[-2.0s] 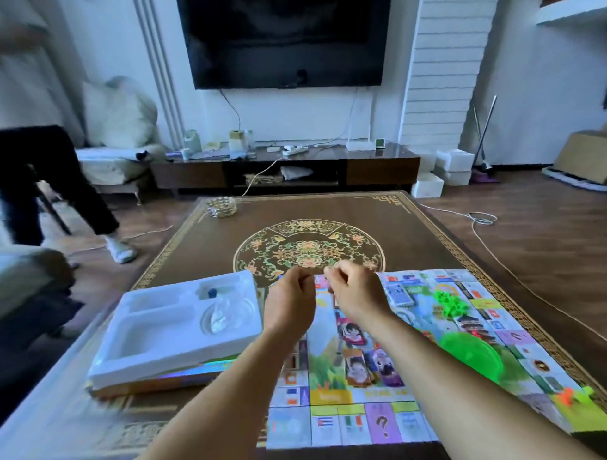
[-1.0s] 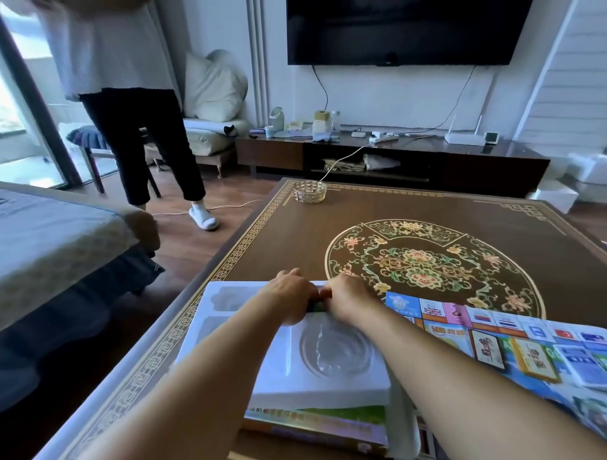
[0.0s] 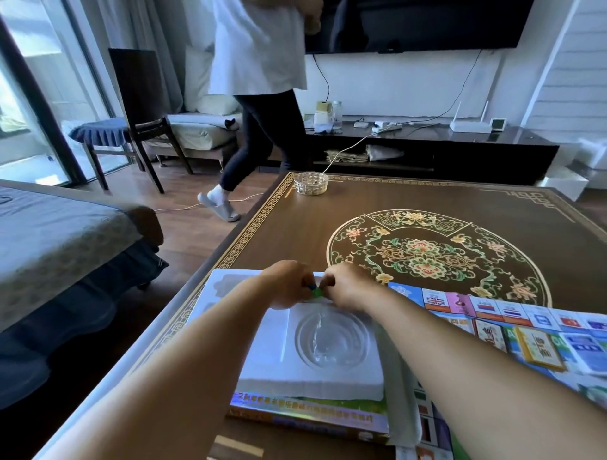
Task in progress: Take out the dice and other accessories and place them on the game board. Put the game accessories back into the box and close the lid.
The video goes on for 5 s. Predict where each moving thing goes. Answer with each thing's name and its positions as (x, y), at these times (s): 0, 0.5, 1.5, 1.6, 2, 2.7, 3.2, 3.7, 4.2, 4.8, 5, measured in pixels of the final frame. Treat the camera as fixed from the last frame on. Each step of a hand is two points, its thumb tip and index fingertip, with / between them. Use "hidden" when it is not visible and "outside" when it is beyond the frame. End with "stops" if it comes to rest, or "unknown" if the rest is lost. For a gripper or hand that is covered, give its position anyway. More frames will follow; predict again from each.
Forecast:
blue game pawn: (312, 286) (363, 262) outside outside outside outside outside outside outside hidden hidden
green game pawn: (317, 293) (385, 270) outside outside outside outside outside outside hidden hidden hidden
left hand: (310, 290)/(312, 286) (368, 269)/(367, 266) outside outside outside outside outside outside (401, 352)/(395, 376) (329, 346)/(311, 315) (327, 335)/(308, 317)
right hand: (323, 288)/(321, 294) (387, 266)/(384, 265) outside outside outside outside outside outside (489, 373)/(470, 398) (385, 366)/(366, 325) (370, 347)/(355, 317)

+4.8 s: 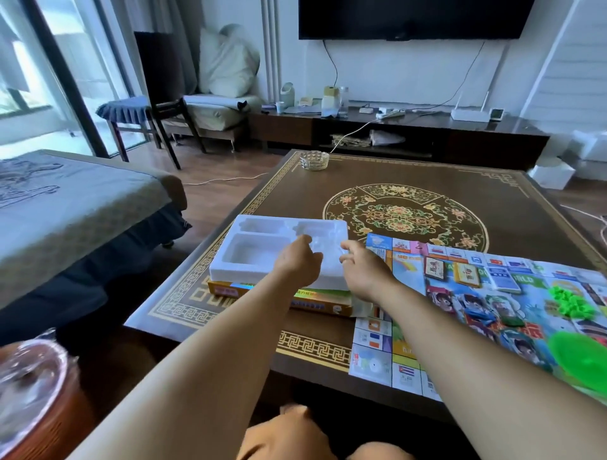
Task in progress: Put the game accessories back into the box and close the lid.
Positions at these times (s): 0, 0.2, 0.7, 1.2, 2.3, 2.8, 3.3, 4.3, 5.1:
white plastic insert tray: (278, 249) (278, 249) (278, 249) (292, 247) (354, 227) (361, 218) (332, 256) (297, 367) (306, 340)
colorful board game box: (303, 298) (303, 298) (303, 298) (303, 298) (285, 260) (282, 228) (253, 228) (256, 239) (256, 238)
left hand: (317, 250)/(306, 237) (317, 250)/(305, 242) (268, 237)/(253, 225) (284, 270)/(288, 260) (298, 253)/(289, 238) (316, 239)/(308, 219) (263, 265)/(285, 244) (209, 280)/(231, 262) (216, 274)/(232, 257)
right hand: (348, 256)/(340, 238) (342, 253)/(336, 239) (281, 242)/(265, 236) (316, 241)/(314, 229) (378, 199)/(386, 216) (388, 189)/(394, 207) (375, 214)/(389, 232) (330, 307)/(334, 340) (335, 283)/(345, 310)

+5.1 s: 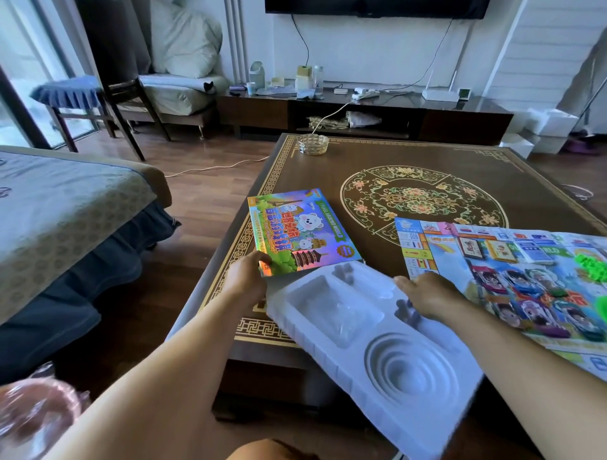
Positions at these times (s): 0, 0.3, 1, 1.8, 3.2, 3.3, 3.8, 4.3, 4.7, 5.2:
white plastic insert tray: (375, 340) (362, 327) (336, 290) (372, 261) (367, 56) (371, 70) hidden hidden hidden hidden
colorful board game box: (302, 234) (303, 233) (304, 222) (342, 209) (350, 203) (351, 203) (353, 207) (350, 212) (350, 205) (350, 211)
left hand: (257, 279)/(270, 258) (270, 277)/(277, 258) (286, 276)/(283, 250) (274, 233)/(292, 226) (300, 131)/(286, 97) (299, 133)/(290, 102) (308, 129)/(290, 103) (314, 133)/(293, 128) (304, 120)/(296, 126) (328, 140)/(311, 137)
right hand: (396, 276)/(412, 303) (395, 269)/(409, 289) (362, 236)/(361, 236) (418, 222)/(418, 243) (423, 117)/(435, 101) (423, 124)/(437, 111) (427, 127)/(430, 111) (428, 128)/(421, 144) (424, 118)/(414, 139) (416, 122)/(426, 127)

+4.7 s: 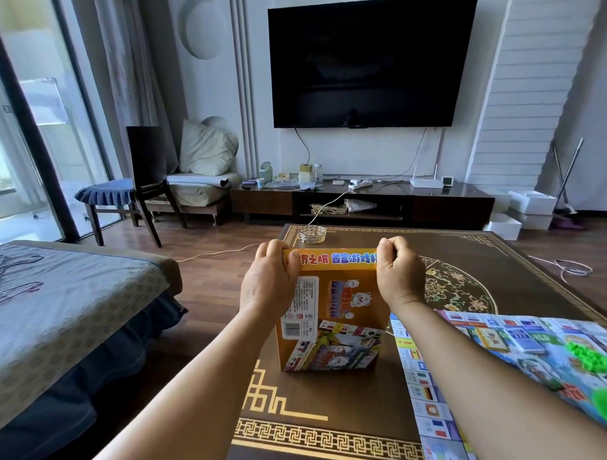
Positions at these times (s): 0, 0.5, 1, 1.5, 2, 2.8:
colorful board game box: (332, 309) (335, 312) (345, 269) (368, 247) (381, 250) (368, 251)
left hand: (293, 244)/(288, 246) (313, 257)/(301, 251) (354, 288)/(342, 257) (343, 254)/(329, 245) (329, 257)/(328, 254) (344, 267)/(339, 261)
right hand: (386, 238)/(382, 252) (382, 238)/(393, 239) (354, 234)/(377, 255) (446, 237)/(439, 243) (429, 260)/(430, 249) (406, 270)/(416, 258)

